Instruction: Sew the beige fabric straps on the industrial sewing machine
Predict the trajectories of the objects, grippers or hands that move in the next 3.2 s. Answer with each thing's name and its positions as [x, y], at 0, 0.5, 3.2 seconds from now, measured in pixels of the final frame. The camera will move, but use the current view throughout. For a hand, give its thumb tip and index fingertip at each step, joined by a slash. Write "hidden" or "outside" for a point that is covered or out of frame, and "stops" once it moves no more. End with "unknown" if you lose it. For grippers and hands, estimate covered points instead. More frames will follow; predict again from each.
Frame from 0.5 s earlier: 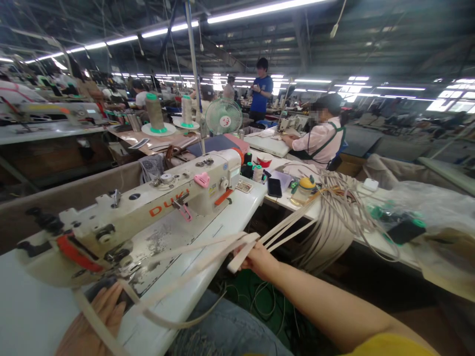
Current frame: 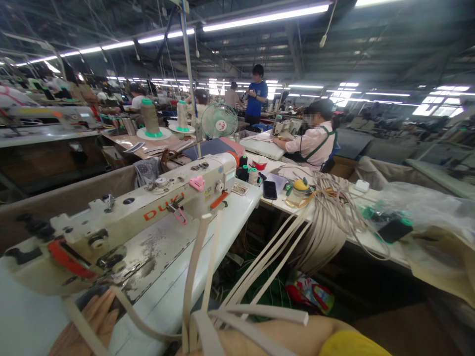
bunch of beige fabric straps: [212, 318] [194, 320] [183, 314]
right hand: outside outside [161, 346]/[163, 333]

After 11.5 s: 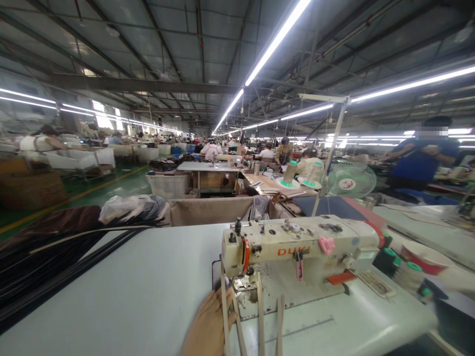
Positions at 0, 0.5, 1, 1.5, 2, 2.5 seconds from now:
beige fabric strap: [239, 326] [245, 354] [237, 322] hidden hidden hidden

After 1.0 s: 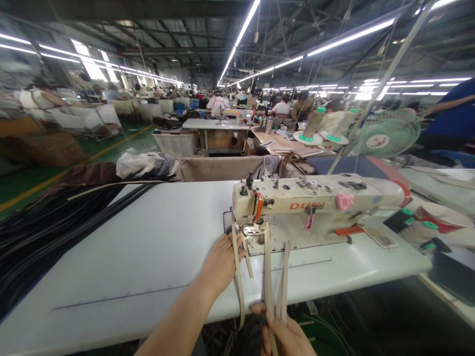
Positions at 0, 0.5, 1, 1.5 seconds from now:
bunch of beige fabric straps: hidden [280, 304] [280, 306] [271, 292]

